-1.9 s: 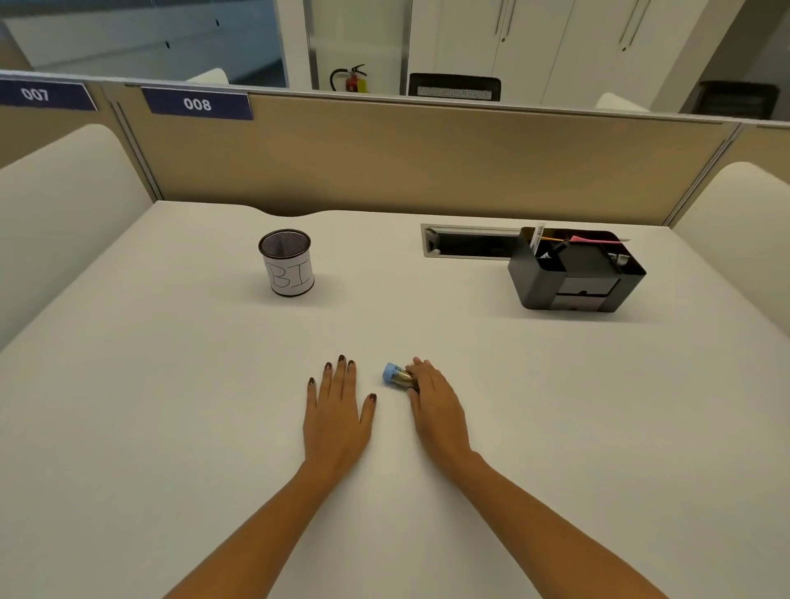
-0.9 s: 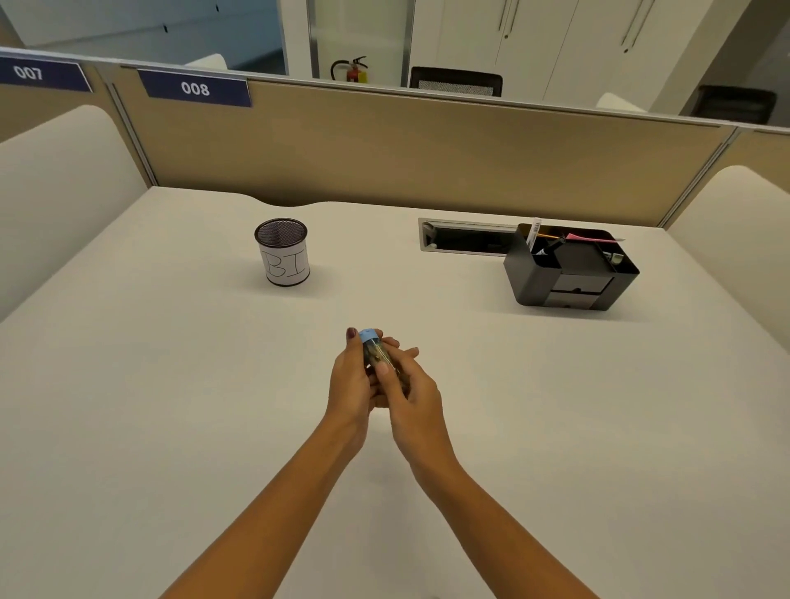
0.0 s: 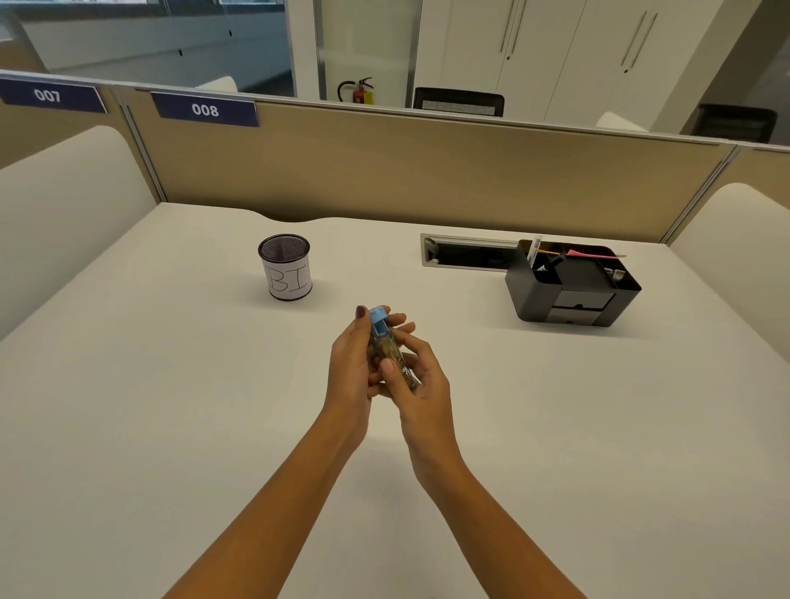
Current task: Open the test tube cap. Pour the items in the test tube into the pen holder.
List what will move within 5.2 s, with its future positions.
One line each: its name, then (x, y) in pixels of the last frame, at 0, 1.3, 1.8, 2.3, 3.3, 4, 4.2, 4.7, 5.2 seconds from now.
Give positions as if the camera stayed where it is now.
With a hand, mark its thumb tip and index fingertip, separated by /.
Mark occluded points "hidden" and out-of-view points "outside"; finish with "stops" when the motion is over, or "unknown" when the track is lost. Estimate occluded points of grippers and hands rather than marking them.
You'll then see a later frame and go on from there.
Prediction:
clear test tube: (389, 350) (430, 355) (440, 360) (427, 337) (326, 241) (306, 226) (305, 225) (298, 226) (294, 222)
blue test tube cap: (378, 316) (385, 389) (389, 421) (390, 445) stops
left hand: (364, 309)/(396, 314) (397, 394)/(386, 374) (398, 425)/(395, 408) (348, 393)/(337, 364) (293, 285)/(253, 272) (299, 276)/(264, 254) stops
right hand: (382, 357)/(388, 329) (428, 365)/(427, 351) (438, 370)/(436, 356) (431, 350)/(422, 337) (338, 244)/(343, 239) (319, 223)/(330, 216) (317, 222)/(328, 216) (308, 222)/(320, 212) (302, 224)/(309, 211)

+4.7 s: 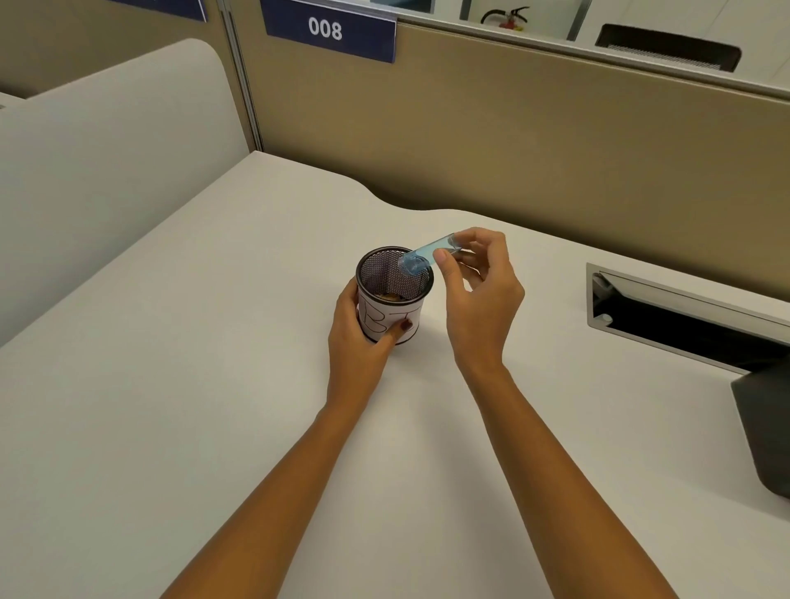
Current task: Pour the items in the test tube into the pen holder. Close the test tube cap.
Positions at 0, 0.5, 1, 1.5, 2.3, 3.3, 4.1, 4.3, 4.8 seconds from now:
clear test tube: (430, 254) (426, 251) (448, 260) (541, 349) outside outside outside outside outside
left hand: (406, 322)/(363, 276) (407, 323)/(365, 276) (405, 327)/(364, 279) (422, 418)/(379, 364) outside outside outside outside outside
right hand: (445, 248)/(469, 233) (436, 253)/(455, 232) (466, 258)/(502, 245) (569, 356)/(602, 361) outside outside outside outside outside

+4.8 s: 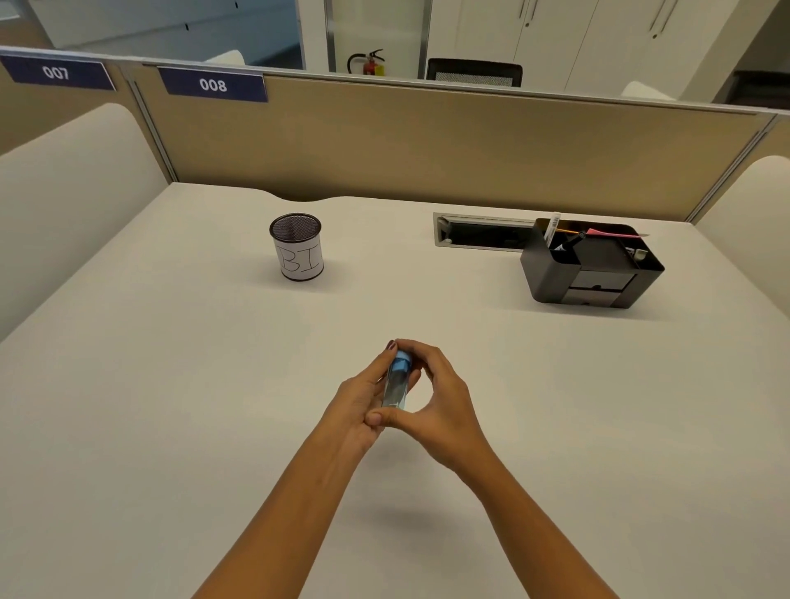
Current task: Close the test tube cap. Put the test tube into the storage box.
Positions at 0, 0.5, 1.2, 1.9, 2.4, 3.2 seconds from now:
clear test tube: (395, 387) (408, 360) (521, 316) (637, 246) (623, 245) (625, 249)
blue test tube cap: (402, 359) (403, 330) (518, 291) (629, 225) (617, 229) (620, 227)
left hand: (398, 347)/(410, 352) (398, 324)/(408, 329) (443, 299)/(455, 294) (570, 282)/(564, 251) (566, 286)/(563, 253) (558, 290)/(556, 252)
right hand: (365, 414)/(394, 345) (392, 375)/(414, 344) (523, 331)/(537, 320) (646, 259)/(657, 251) (625, 253)/(637, 246) (617, 256)/(635, 250)

